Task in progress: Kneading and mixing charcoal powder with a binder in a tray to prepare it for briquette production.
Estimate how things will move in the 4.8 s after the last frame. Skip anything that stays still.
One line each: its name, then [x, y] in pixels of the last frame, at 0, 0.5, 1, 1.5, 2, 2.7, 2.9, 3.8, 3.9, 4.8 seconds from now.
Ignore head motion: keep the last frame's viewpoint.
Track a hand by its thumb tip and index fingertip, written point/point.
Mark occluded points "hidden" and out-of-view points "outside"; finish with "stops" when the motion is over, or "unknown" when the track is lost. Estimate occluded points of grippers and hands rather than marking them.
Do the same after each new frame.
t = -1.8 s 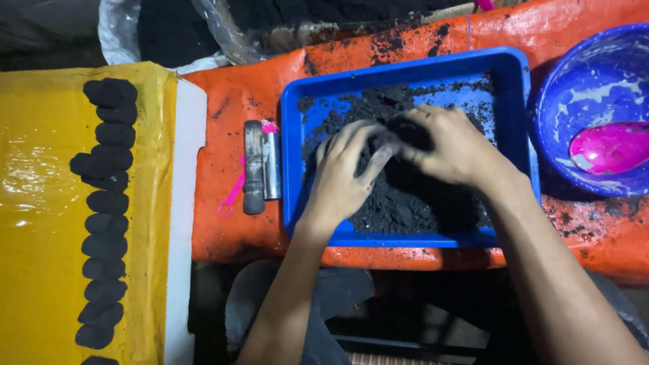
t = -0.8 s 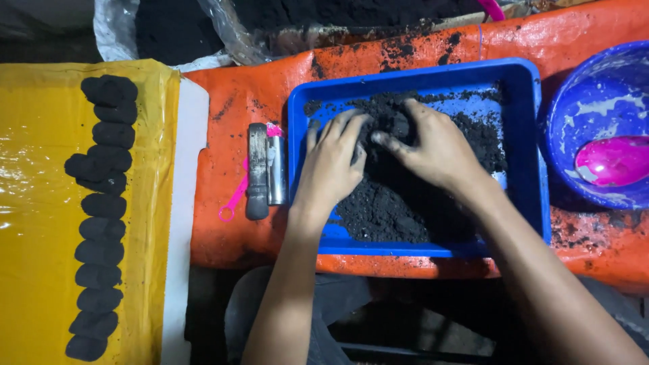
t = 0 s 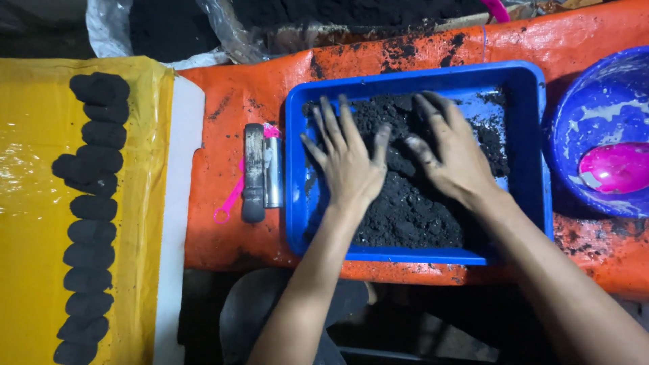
black charcoal mixture: [406, 176] [402, 182] [401, 181] [409, 190] [421, 186] [429, 179] [429, 181] [440, 182] [444, 180] [427, 180]
left hand: [387, 130]/[344, 99] [380, 134]/[377, 128] [384, 131]/[386, 140] [409, 154]/[392, 113] [425, 164]/[421, 137] [402, 182]/[417, 128] [402, 187]/[384, 131] [435, 137]/[426, 129] [432, 143]/[431, 133] [354, 109]/[330, 106]
right hand: [409, 142]/[415, 98] [387, 134]/[389, 130] [393, 122]/[400, 147] [430, 139]/[437, 134] [471, 143]/[474, 129] [427, 127]/[435, 109] [431, 123]/[449, 104] [533, 92]/[539, 79] [523, 96]/[552, 77] [500, 96]/[510, 81]

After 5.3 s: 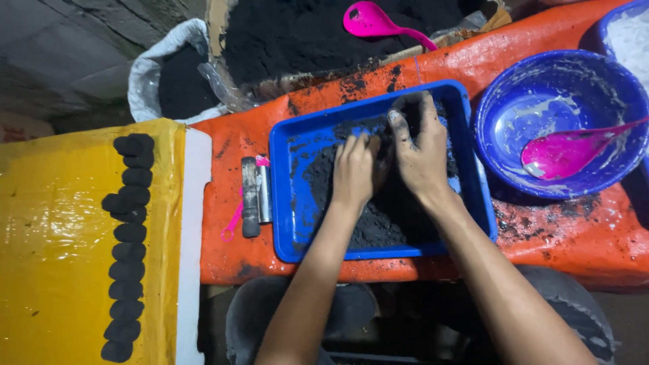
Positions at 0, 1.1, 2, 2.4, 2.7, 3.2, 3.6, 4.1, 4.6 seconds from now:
black charcoal mixture: [380, 185] [363, 186] [368, 189] [365, 190] [354, 197] [353, 197] [358, 197] stops
blue rectangular plastic tray: [381, 176] [381, 176] [381, 176] [381, 176] [381, 176] [377, 178] [373, 180] [367, 188] [367, 188]
left hand: [382, 165]/[374, 146] [321, 151]/[301, 137] [331, 144]/[335, 162] [330, 148]/[337, 155] [317, 161]/[315, 144] [286, 156]/[267, 136] [280, 194]/[282, 161] [301, 217]/[292, 205] [319, 251]/[322, 262]
right hand: [393, 112]/[396, 105] [349, 143]/[361, 121] [343, 150]/[358, 163] [341, 150]/[353, 159] [394, 220]/[371, 165] [414, 245]/[348, 204] [375, 219]/[330, 179] [429, 212]/[437, 188] [423, 230]/[439, 248]

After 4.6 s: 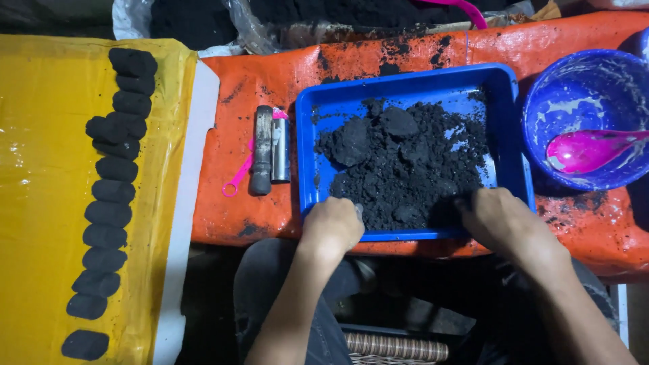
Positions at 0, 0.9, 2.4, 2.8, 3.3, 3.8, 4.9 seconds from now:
left hand: [351, 214]/[348, 226] [359, 181]/[358, 177] [334, 149]/[336, 125] [342, 158]/[323, 135] [367, 224]/[364, 228] [375, 201]/[380, 207] [363, 130]/[347, 106]
right hand: [464, 204]/[473, 224] [467, 183]/[479, 174] [461, 127]/[452, 94] [481, 178]/[478, 190] [419, 209]/[424, 217] [407, 196]/[404, 201] [393, 202]/[421, 110]

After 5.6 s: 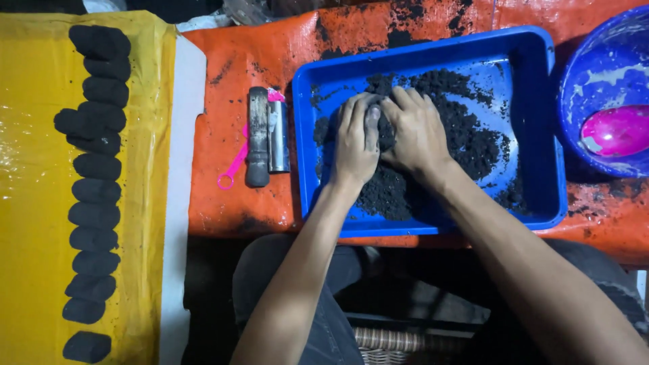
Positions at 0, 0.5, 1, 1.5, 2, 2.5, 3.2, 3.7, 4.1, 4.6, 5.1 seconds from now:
black charcoal mixture: [401, 140] [399, 140] [416, 144] [428, 140] [418, 141] [418, 144] [425, 142] [432, 135] [415, 144] stops
left hand: [372, 112]/[381, 99] [372, 106]/[375, 84] [440, 138]/[437, 91] [406, 124]/[430, 104] [443, 118]/[433, 87] [347, 132]/[329, 95] [407, 224]/[395, 231] [463, 184]/[467, 182] [364, 187]/[350, 182] [407, 210]/[406, 229] [411, 158]/[403, 132]
right hand: [387, 154]/[384, 106] [389, 149]/[384, 99] [468, 135]/[474, 107] [494, 91]/[493, 84] [485, 82]/[477, 69] [488, 88]/[484, 74] [490, 96]/[486, 84] [539, 122]/[531, 121] [520, 189]/[518, 187] [462, 198]/[467, 202] [470, 148]/[461, 124]

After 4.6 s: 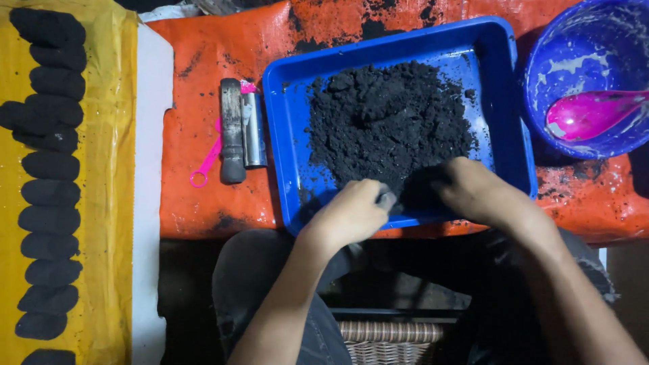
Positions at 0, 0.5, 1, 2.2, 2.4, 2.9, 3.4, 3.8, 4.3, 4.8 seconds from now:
left hand: [386, 200]/[385, 219] [387, 146]/[378, 122] [341, 198]/[330, 208] [369, 150]/[351, 116] [332, 156]/[324, 163] [370, 203]/[371, 216] [341, 137]/[346, 147] [346, 129]/[349, 137] [338, 100]/[329, 84] [333, 100]/[333, 92]
right hand: [438, 187]/[444, 191] [443, 135]/[434, 112] [453, 202]/[437, 196] [441, 124]/[433, 111] [473, 141]/[482, 137] [391, 210]/[387, 198] [357, 233]/[346, 218] [368, 210]/[360, 198] [383, 136]/[391, 87] [358, 138]/[350, 98]

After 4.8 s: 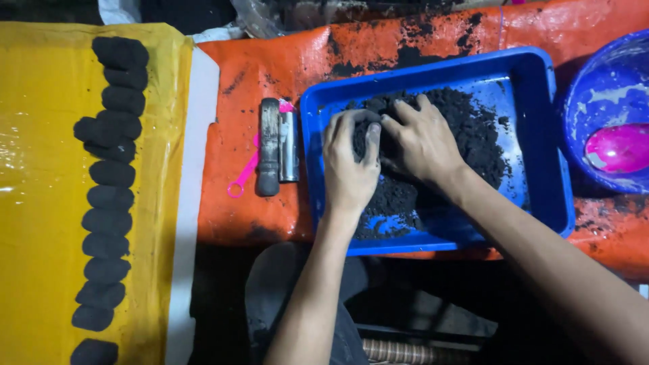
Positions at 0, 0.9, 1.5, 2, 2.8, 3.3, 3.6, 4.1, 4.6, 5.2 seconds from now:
black charcoal mixture: [414, 154] [411, 161] [427, 160] [427, 156] [434, 162] [421, 156] [419, 153] [412, 163] [406, 164] [413, 156]
blue rectangular plastic tray: [434, 153] [431, 159] [436, 155] [436, 155] [437, 159] [434, 157] [433, 155] [429, 159] [424, 164] [429, 156]
left hand: [374, 127]/[373, 118] [374, 127]/[361, 108] [439, 146]/[428, 118] [449, 147]/[422, 139] [433, 123]/[421, 91] [397, 141]/[394, 119] [408, 143]/[402, 112] [390, 118]/[382, 97] [392, 121]/[387, 104] [384, 117]/[377, 87]
right hand: [389, 158]/[384, 120] [429, 186]/[419, 151] [491, 131]/[485, 119] [487, 124]/[484, 113] [419, 165]/[432, 136] [402, 140]/[414, 137] [402, 125]/[414, 133] [428, 99]/[434, 83] [434, 183]/[447, 172] [410, 154]/[410, 117]

